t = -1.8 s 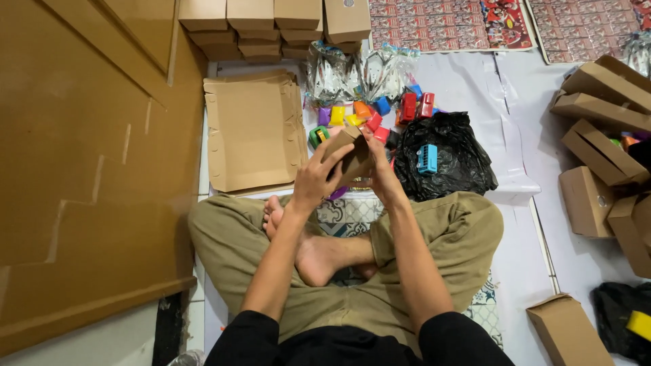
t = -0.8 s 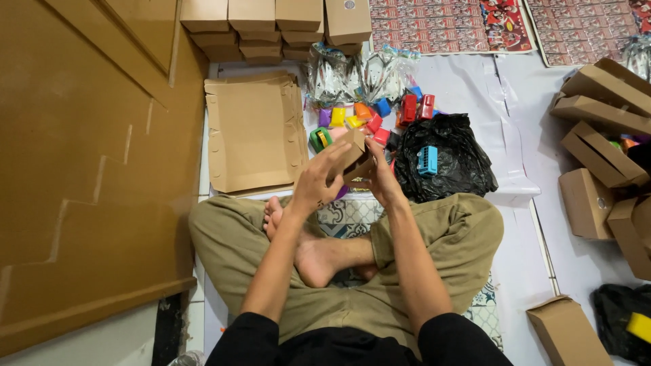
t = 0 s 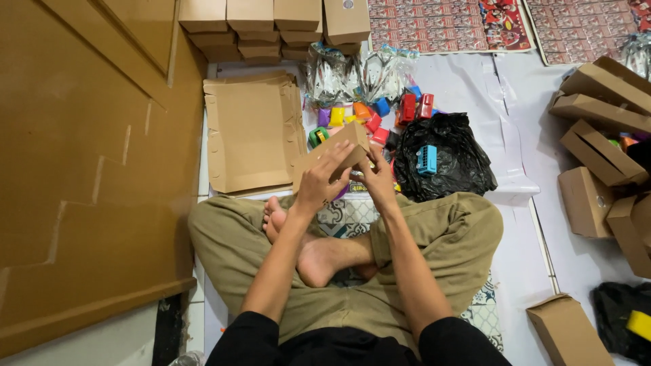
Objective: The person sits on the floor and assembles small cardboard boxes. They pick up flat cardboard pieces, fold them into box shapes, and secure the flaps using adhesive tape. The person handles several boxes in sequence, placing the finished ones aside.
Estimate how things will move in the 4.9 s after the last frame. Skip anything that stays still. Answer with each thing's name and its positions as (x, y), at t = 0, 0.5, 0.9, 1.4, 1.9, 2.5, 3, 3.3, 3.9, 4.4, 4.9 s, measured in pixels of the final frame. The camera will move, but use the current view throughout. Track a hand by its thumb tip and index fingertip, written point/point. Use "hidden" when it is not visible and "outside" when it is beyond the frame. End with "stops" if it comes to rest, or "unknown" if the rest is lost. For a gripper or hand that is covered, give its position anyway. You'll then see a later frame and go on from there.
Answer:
brown cardboard box with round sticker: (334, 154) (346, 143) (346, 145) (274, 139) (267, 152) stops
left hand: (353, 170)/(355, 146) (329, 162)/(327, 158) (317, 161)/(304, 149) (263, 160)/(249, 177) (298, 159)/(296, 145) (323, 152)/(324, 136) (324, 149)/(318, 136) stops
right hand: (359, 156)/(361, 140) (380, 147)/(389, 139) (374, 158)/(387, 140) (365, 160)/(361, 152) (333, 153)/(335, 148) (329, 157)/(330, 154) (328, 157)/(329, 156) (325, 157)/(328, 157) (327, 159)/(331, 155) (330, 163)/(342, 155) (330, 162)/(340, 153)

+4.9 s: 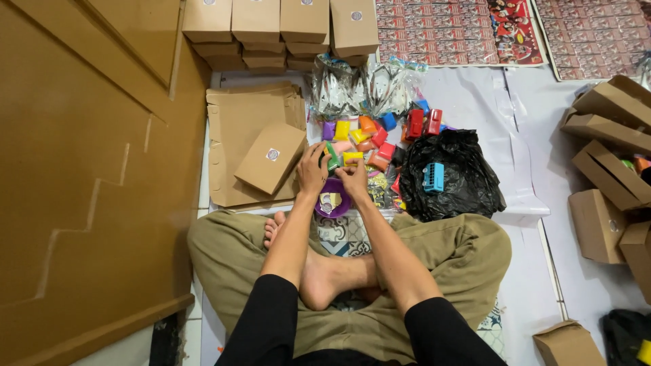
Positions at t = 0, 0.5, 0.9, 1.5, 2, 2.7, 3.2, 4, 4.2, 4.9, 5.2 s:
brown cardboard box with round sticker: (272, 158) (272, 158) (272, 158) (272, 158) (272, 158) (272, 158) (272, 158) (276, 160) (275, 154) (331, 166) (344, 166)
strip of clear adhesive tape: (339, 167) (338, 168) (338, 169) (358, 167) (348, 183) (345, 195) (335, 194) (350, 200) (346, 202) (340, 193) (349, 186)
left hand: (331, 153)/(326, 141) (330, 154)/(324, 142) (330, 153)/(324, 141) (331, 154)/(318, 138) (344, 184)/(347, 177) (343, 195)/(341, 192) (330, 195)/(329, 190) (282, 191)/(276, 161) (282, 183)/(268, 155) (333, 202)/(320, 163) (333, 194)/(329, 164)
right hand: (336, 170)/(346, 162) (336, 170)/(347, 163) (336, 169)/(349, 162) (355, 165)/(369, 160) (359, 188)/(370, 173) (346, 201)/(354, 186) (337, 197)/(338, 197) (351, 200)/(352, 201) (350, 199)/(350, 200) (342, 192)/(342, 195) (354, 188)/(352, 191)

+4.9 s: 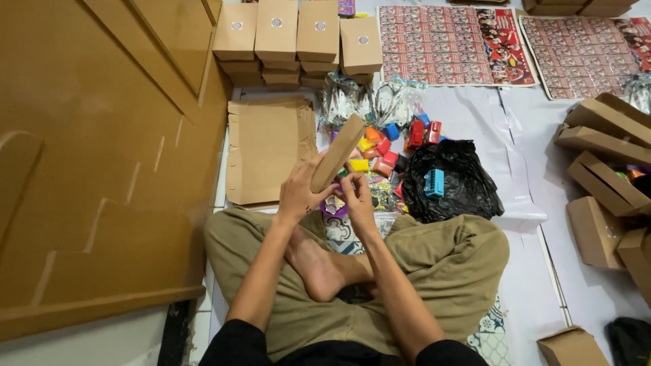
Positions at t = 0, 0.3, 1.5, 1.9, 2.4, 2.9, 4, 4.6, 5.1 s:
brown cardboard box with round sticker: (336, 155) (347, 155) (353, 149) (351, 148) (352, 153) (375, 155) (377, 29) (367, 19) (351, 38)
strip of clear adhesive tape: (343, 179) (351, 174) (353, 167) (350, 167) hidden hidden hidden hidden hidden
left hand: (337, 187)/(326, 152) (337, 182)/(334, 153) (344, 180)/(352, 169) (341, 183)/(348, 172) (350, 188)/(351, 175) (353, 186)/(350, 168) (368, 61)/(351, 47) (359, 61)/(358, 49) (347, 127)/(344, 118)
right hand: (345, 177)/(345, 181) (356, 175)/(355, 179) (358, 167)/(359, 169) (355, 168)/(364, 173) (368, 169)/(371, 167) (395, 164)/(406, 161) (389, 61)/(400, 53) (372, 58)/(375, 46) (362, 118)/(366, 107)

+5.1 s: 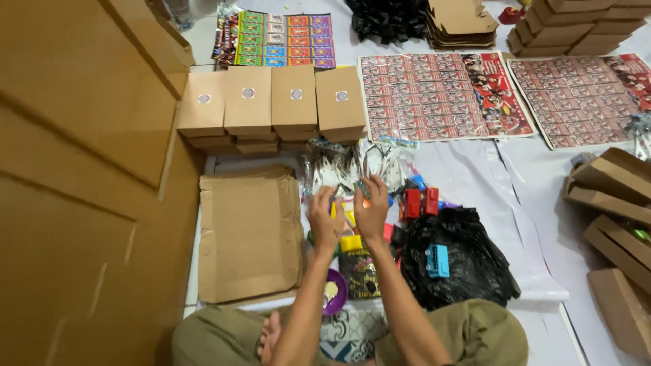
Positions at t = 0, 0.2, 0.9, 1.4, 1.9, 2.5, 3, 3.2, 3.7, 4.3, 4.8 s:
foldable cardboard box blank: (250, 234) (250, 234) (250, 234) (250, 234) (250, 234) (250, 234) (250, 234) (246, 227) (244, 240) (316, 200) (371, 248)
small purple bowl: (332, 292) (332, 292) (332, 292) (320, 277) (324, 286) (321, 302) (321, 302) (321, 302) (321, 302) (321, 302) hidden
left hand: (339, 200)/(336, 188) (342, 235)/(342, 223) (331, 285)/(335, 276) (328, 282)/(330, 269) (348, 283)/(355, 280) (304, 273)/(295, 251) (297, 266)/(288, 256) (288, 263)/(283, 259) (285, 257)/(285, 257) (266, 259)/(268, 264) (317, 266)/(309, 263)
right hand: (356, 189)/(360, 177) (355, 222)/(359, 212) (348, 279)/(351, 266) (341, 285)/(339, 275) (399, 261)/(396, 255) (312, 287)/(303, 282) (335, 283)/(328, 277) (334, 282)/(328, 276) (283, 228)/(294, 226) (350, 242)/(355, 224) (387, 268)/(384, 257)

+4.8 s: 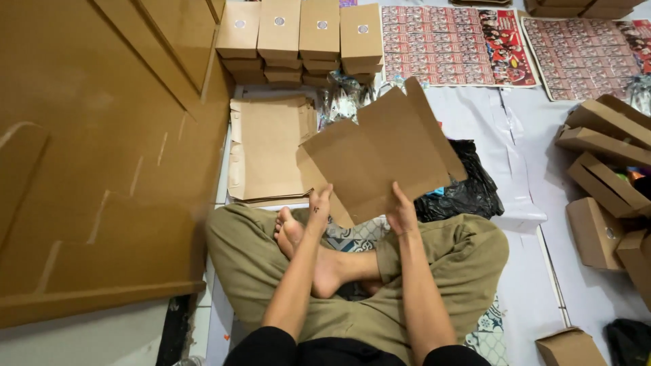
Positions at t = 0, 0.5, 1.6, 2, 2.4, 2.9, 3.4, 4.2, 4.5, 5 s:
foldable cardboard box blank: (378, 153) (381, 158) (372, 140) (369, 161) (364, 161) (358, 153) (359, 150) (354, 163) (358, 164) (370, 173)
left hand: (330, 182)/(321, 184) (328, 173)/(331, 171) (340, 170)/(340, 178) (317, 170)/(315, 170) (317, 164)/(321, 161) (326, 159)/(317, 157) (340, 171)/(331, 161) (320, 160)/(316, 159) (303, 137)/(294, 123) (371, 135)/(372, 139)
right hand: (390, 178)/(388, 172) (388, 185)/(392, 178) (364, 193)/(372, 184) (389, 188)/(398, 176) (377, 194)/(377, 186) (383, 188)/(370, 183) (370, 193)/(374, 186) (383, 168)/(376, 163) (395, 164)/(402, 166) (393, 148)/(390, 147)

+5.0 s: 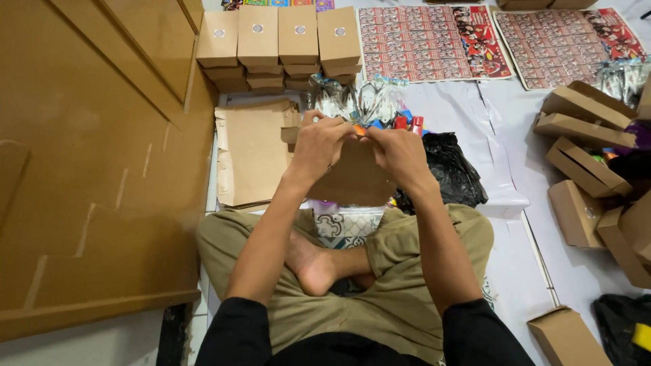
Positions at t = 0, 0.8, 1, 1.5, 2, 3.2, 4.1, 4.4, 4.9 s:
foldable cardboard box blank: (348, 168) (340, 183) (348, 182) (358, 180) (322, 112) (330, 127) (319, 126) (325, 127) (332, 129)
left hand: (350, 132)/(352, 136) (340, 141)/(331, 144) (328, 149)/(328, 150) (332, 164)/(342, 155) (286, 130)/(273, 118) (302, 146)/(295, 145) (327, 157)/(322, 157) (322, 154)/(325, 156) (284, 156)/(289, 150)
right hand: (373, 143)/(369, 143) (371, 147)/(370, 151) (376, 149)/(378, 153) (367, 139)/(367, 144) (360, 165)/(356, 165) (391, 163)/(367, 150) (345, 161)/(355, 155) (347, 159)/(353, 160) (356, 160)/(361, 163)

